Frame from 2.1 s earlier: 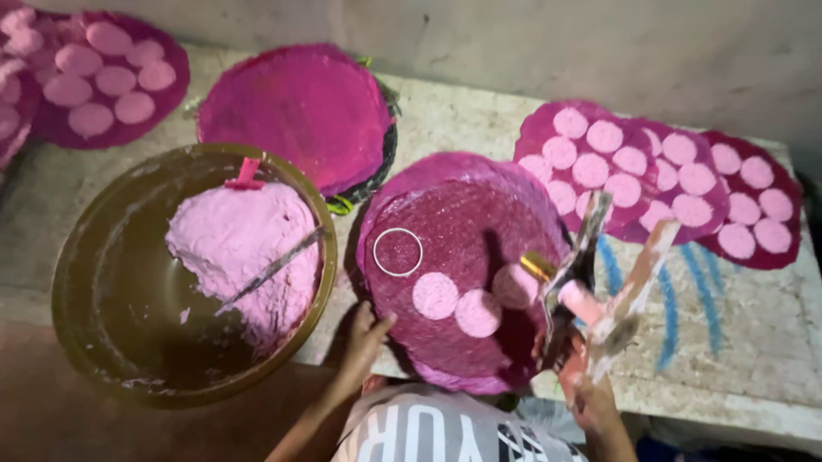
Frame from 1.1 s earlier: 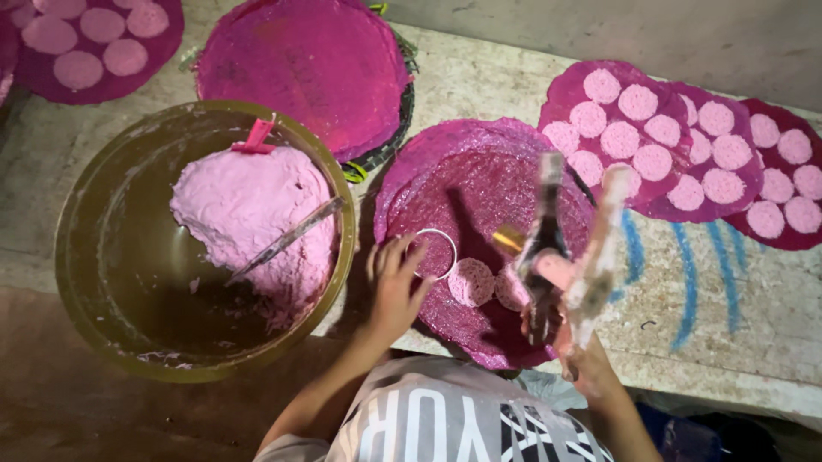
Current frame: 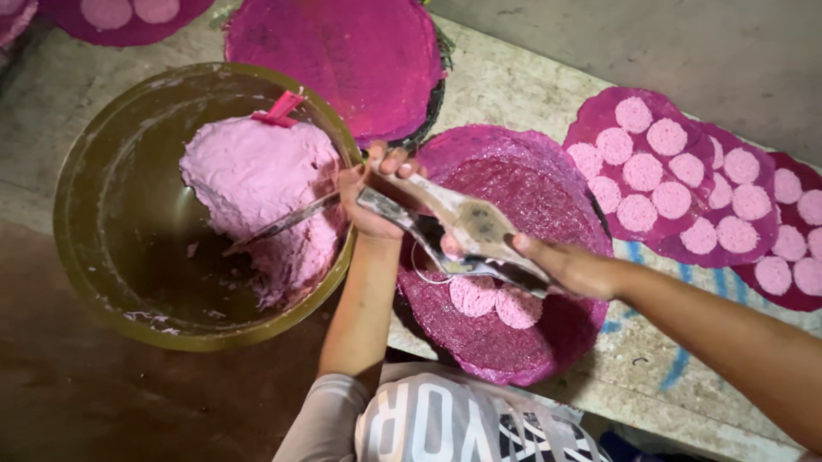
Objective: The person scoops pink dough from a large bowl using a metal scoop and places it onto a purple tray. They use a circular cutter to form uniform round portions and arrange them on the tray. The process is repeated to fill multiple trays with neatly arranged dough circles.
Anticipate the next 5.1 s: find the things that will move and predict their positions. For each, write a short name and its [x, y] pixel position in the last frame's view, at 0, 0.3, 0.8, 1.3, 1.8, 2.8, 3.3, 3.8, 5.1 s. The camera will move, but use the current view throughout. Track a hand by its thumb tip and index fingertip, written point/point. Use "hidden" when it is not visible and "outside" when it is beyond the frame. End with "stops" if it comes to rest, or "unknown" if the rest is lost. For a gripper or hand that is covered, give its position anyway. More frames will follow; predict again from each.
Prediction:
metal two-handled dough press: [469, 236] [469, 240] [469, 231] [483, 242] [470, 238] [697, 345] [565, 276] [526, 242] [536, 233]
white ring mold: [434, 261] [434, 261] [434, 261] [434, 261] [434, 261] [513, 246] [506, 259] stops
left hand: [345, 173]/[374, 166] [361, 180]/[382, 172] [364, 155]/[388, 158] [384, 165]/[405, 165] [368, 159]/[395, 162] [503, 276]/[526, 203] [501, 175]/[571, 180] [437, 145]/[459, 172] [462, 147]/[474, 166]
right hand: [518, 241]/[511, 274] [516, 244]/[504, 287] [505, 246]/[501, 251] [523, 248]/[522, 290] [504, 250]/[502, 267] [726, 423]/[658, 338] [615, 320]/[572, 346] [562, 256]/[555, 293] [569, 246]/[572, 277]

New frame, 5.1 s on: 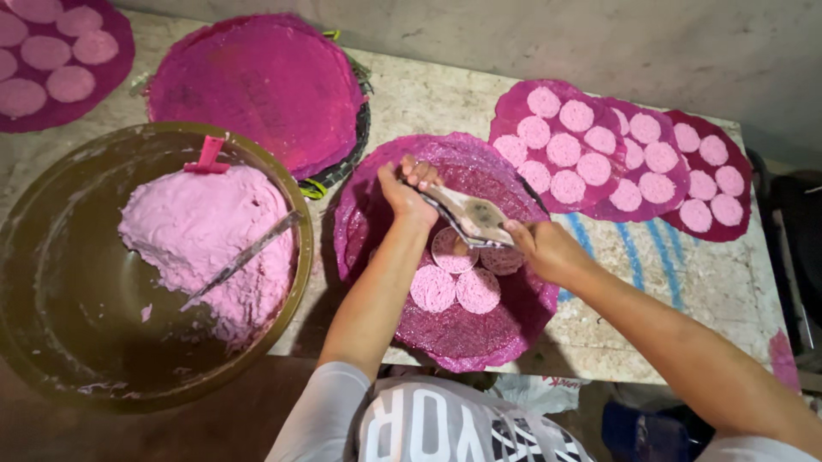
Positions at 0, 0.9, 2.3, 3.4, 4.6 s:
metal two-handled dough press: [475, 218] [612, 252] outside outside outside
white ring mold: [453, 249] [467, 241] [389, 219] stops
long dough spatula: [243, 259] [243, 259] [243, 259] [209, 279] [253, 255]
left hand: [391, 156]/[405, 171] [471, 275]/[466, 196] outside/[261, 426] outside outside
right hand: [505, 223]/[518, 252] [631, 301]/[579, 299] outside [199, 285]/[181, 276] [212, 282]/[203, 280]

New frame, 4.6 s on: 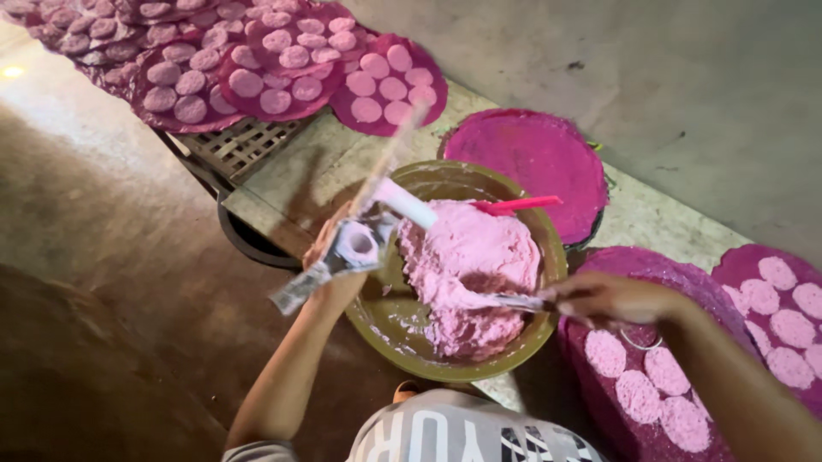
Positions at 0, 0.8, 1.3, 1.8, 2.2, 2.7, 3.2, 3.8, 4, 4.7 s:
metal two-handled dough press: [360, 234] [398, 281] [390, 259] [398, 247] [395, 246] [426, 286] [438, 281] [395, 250] [409, 264] [428, 272]
long dough spatula: [524, 302] [534, 297] [526, 278] [497, 292] [509, 300] [513, 308] [516, 295] [560, 281] [563, 271] [518, 293]
left hand: [379, 233]/[356, 207] [423, 284]/[424, 261] [421, 270]/[420, 257] [418, 258]/[410, 231] [416, 249]/[393, 207] [432, 298]/[437, 272] [442, 303]/[443, 265] [416, 266]/[415, 244] [436, 271]/[426, 262] [438, 295]/[441, 248]
right hand: [561, 311]/[535, 305] [598, 320]/[554, 288] [568, 298]/[547, 277] [512, 308]/[496, 291] [529, 315]/[512, 301] [518, 319]/[503, 294] [487, 313]/[486, 295] [575, 299]/[552, 281] [588, 293]/[556, 261] [499, 294]/[491, 274]

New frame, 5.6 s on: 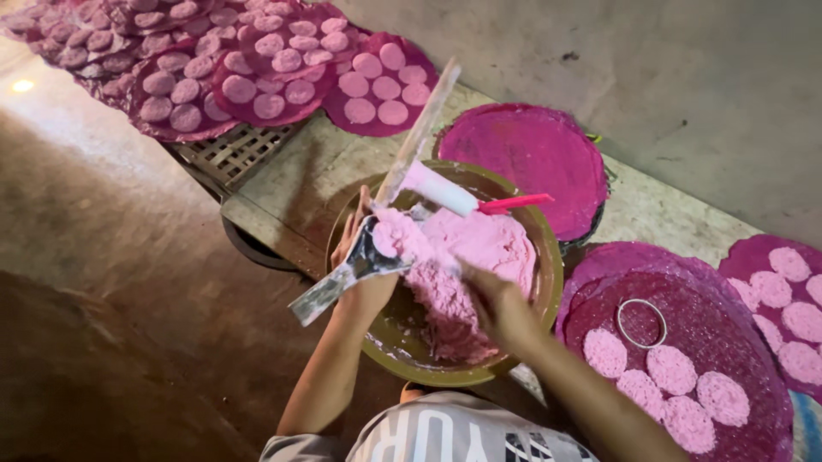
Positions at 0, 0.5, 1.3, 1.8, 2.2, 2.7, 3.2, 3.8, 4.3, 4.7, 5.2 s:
metal two-handled dough press: [380, 237] [377, 229] [624, 386] outside outside outside outside [807, 458] outside [754, 402] [765, 406]
white ring mold: [641, 323] [641, 323] [641, 323] [641, 323] [671, 333] [659, 364] [694, 406] [683, 416] stops
long dough spatula: [452, 266] [449, 277] [534, 303] stops
round purple mesh tray: [676, 355] [676, 355] [676, 355] [676, 355] [676, 355] [668, 392] [711, 400] [723, 396] stops
left hand: [398, 238]/[375, 206] [400, 238]/[388, 217] [581, 418]/[591, 375] outside [727, 363]/[730, 313] [596, 358]/[584, 343] [667, 456]/[695, 412] [718, 319]/[771, 342] [736, 330]/[759, 321] [659, 285]/[683, 301] [670, 297]/[691, 310]
right hand: [476, 298]/[460, 268] [462, 292]/[450, 267] [801, 388]/[815, 304] outside outside outside outside outside outside [814, 447]/outside outside

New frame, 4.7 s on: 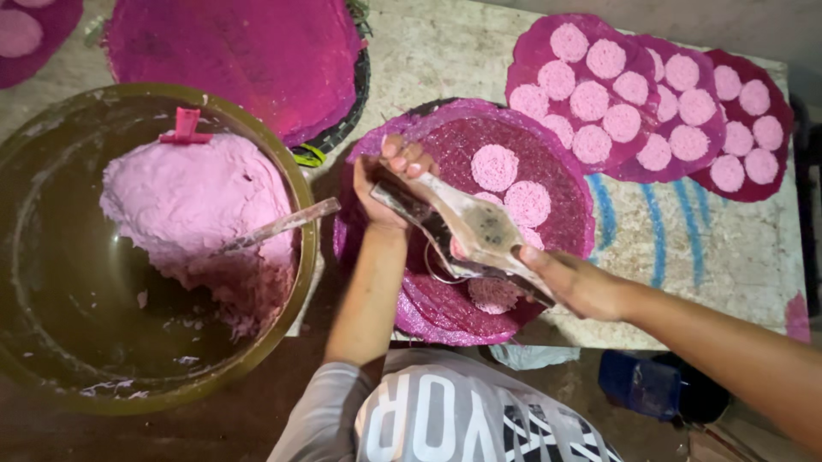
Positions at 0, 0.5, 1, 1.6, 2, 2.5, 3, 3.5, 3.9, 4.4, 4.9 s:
metal two-handled dough press: [478, 234] [487, 233] [465, 240] [475, 224] [548, 224] [613, 243] [485, 218] [528, 231] [518, 206] [471, 230] [436, 215]
white ring mold: [448, 259] [448, 259] [448, 259] [448, 259] [448, 257] [415, 212] [424, 255] stops
large olive bowl of pink dough: [148, 248] [148, 248] [148, 248] [148, 248] [148, 248] [148, 248] [148, 248] [111, 260] [111, 249] stops
left hand: [356, 155]/[387, 162] [384, 157]/[409, 160] [369, 151]/[393, 166] [375, 140]/[402, 151] [439, 283]/[439, 210] [418, 239]/[396, 154] [365, 134]/[406, 130] [330, 177]/[342, 163] [367, 219]/[358, 199] [338, 161]/[400, 141] [309, 170]/[346, 179]
right hand: [528, 251]/[519, 263] [531, 251]/[537, 283] [511, 257]/[509, 294] [517, 241]/[513, 253] [599, 295]/[541, 248] [644, 313]/[584, 259] [544, 236]/[511, 265] [594, 259]/[546, 283] [582, 225]/[528, 252] [524, 219]/[508, 258] [477, 222]/[483, 239]

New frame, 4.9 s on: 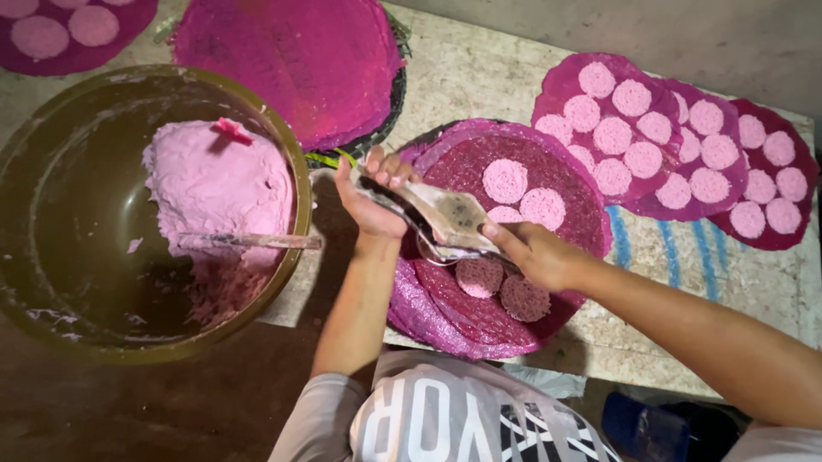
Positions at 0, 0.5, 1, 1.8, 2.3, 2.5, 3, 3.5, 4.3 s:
metal two-handled dough press: [452, 218] [457, 207] [470, 211] [519, 214] [686, 260] [715, 280] [548, 435] [262, 453] outside
white ring mold: [442, 243] [442, 243] [442, 243] [442, 239] [467, 185] [477, 185] [448, 163] stops
long dough spatula: [250, 240] [250, 240] [250, 240] [250, 240] [250, 240] [250, 240] [250, 240] [250, 240] [206, 204]
left hand: [340, 160]/[372, 173] [358, 141]/[383, 159] [378, 147]/[398, 166] [423, 262]/[430, 189] [467, 218]/[469, 145] [493, 228]/[490, 119] outside/[559, 430] [249, 436]/[276, 398] outside
right hand: [491, 229]/[496, 250] [494, 220]/[499, 225] [504, 218]/[513, 242] [571, 269]/[525, 248] [693, 326]/[630, 304] [711, 353]/[644, 330] outside/[604, 372] outside/[407, 459] [230, 222]/[213, 195]

